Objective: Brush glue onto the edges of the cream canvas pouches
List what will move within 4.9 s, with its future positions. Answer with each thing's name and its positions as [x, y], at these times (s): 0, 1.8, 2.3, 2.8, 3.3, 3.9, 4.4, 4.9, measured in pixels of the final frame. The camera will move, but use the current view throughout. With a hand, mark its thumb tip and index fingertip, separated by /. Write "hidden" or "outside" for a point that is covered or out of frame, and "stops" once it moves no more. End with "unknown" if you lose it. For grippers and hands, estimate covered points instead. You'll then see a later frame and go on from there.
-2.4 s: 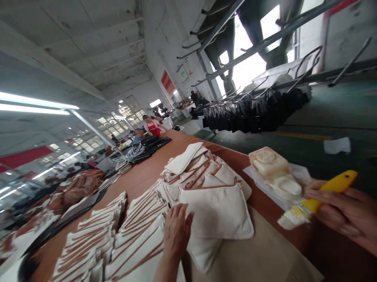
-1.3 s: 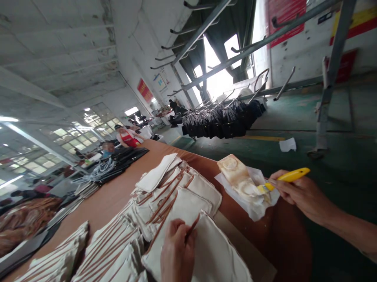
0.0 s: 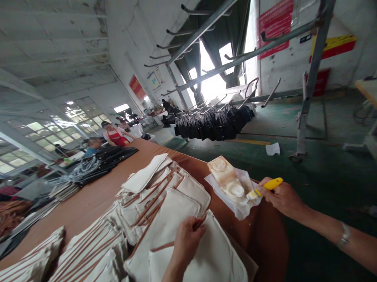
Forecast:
yellow-handled glue brush: [265, 188] [245, 210] [276, 184] [259, 190] [241, 207] [230, 206] [234, 204] [238, 221]
cream canvas pouch with brown trim: [206, 255] hidden [210, 278] outside [217, 277] outside outside outside
right hand: [257, 188]/[257, 191] [240, 207]/[246, 212] [274, 171]/[274, 178] [255, 183]/[262, 191] [237, 199]/[242, 204] [221, 204]/[226, 211] [229, 198]/[233, 204] [229, 217]/[233, 218]

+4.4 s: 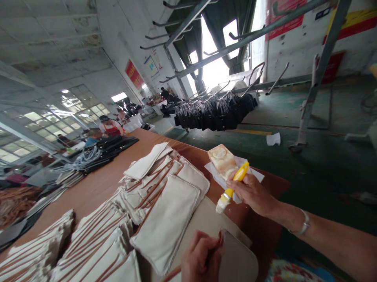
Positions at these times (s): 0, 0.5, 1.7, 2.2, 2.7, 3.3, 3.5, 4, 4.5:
yellow-handled glue brush: [232, 188] [235, 204] [241, 202] [250, 195] [256, 167] [251, 185] [252, 181] [239, 189] [243, 188]
cream canvas pouch with brown trim: [227, 260] [210, 275] hidden outside stops
cream canvas pouch with brown trim: [166, 222] [166, 222] [166, 222] [169, 219] [179, 205] [201, 223] [199, 227] [201, 234] [198, 236]
left hand: [220, 248]/[221, 249] [228, 258]/[229, 260] unknown
right hand: [228, 183]/[231, 189] [227, 200]/[230, 201] [235, 190]/[243, 201] [247, 185]/[260, 196] [250, 168]/[249, 171] [246, 189]/[242, 188] [251, 184]/[245, 183] [235, 184]/[238, 193] [239, 186]/[239, 192]

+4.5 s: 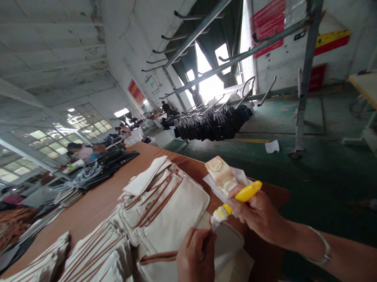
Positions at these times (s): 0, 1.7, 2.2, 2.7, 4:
yellow-handled glue brush: [236, 202] hidden hidden [265, 186] [229, 203]
cream canvas pouch with brown trim: [197, 255] [193, 205] outside [209, 281] outside
left hand: [210, 235]/[211, 239] [179, 212]/[173, 214] outside [190, 246]/[198, 265] [217, 266]/[221, 264]

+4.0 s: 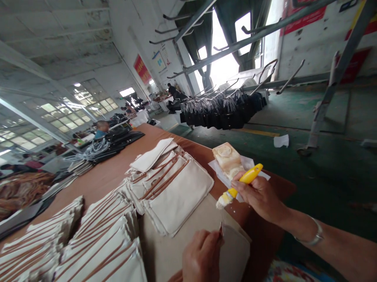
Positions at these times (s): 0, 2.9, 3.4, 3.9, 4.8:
yellow-handled glue brush: [239, 186] hidden hidden [262, 192] [270, 191]
cream canvas pouch with brown trim: [224, 255] outside [115, 242] stops
cream canvas pouch with brown trim: [181, 196] [181, 196] [181, 196] [188, 190] [201, 224]
left hand: [217, 241]/[221, 239] [101, 262]/[96, 270] [141, 214]/[141, 208] [185, 170]/[182, 172] [190, 218]/[193, 218]

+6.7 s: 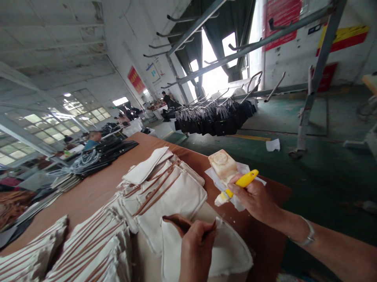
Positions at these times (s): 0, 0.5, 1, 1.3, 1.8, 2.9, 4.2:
yellow-handled glue brush: [236, 188] [242, 203] [261, 195] [310, 166] hidden [256, 196] [227, 202]
cream canvas pouch with brown trim: [209, 251] [210, 254] [209, 254] [223, 235] [185, 269] [203, 263] [224, 271]
left hand: [214, 231]/[215, 235] [216, 244]/[220, 249] [210, 239]/[212, 237] [204, 233]/[210, 233] unknown
right hand: [228, 186]/[229, 192] [233, 201]/[239, 209] [258, 187]/[259, 193] [308, 155]/[322, 176] unknown

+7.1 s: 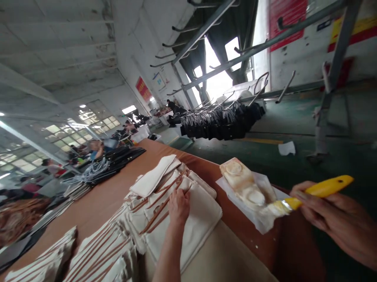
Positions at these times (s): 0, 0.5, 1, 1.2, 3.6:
yellow-handled glue brush: hidden [265, 190] [290, 210] [295, 205] outside
cream canvas pouch with brown trim: [191, 219] [224, 247] outside outside [261, 279]
left hand: [187, 193]/[185, 193] [208, 221]/[207, 228] [228, 262]/[225, 259] [233, 275]/[229, 272] outside

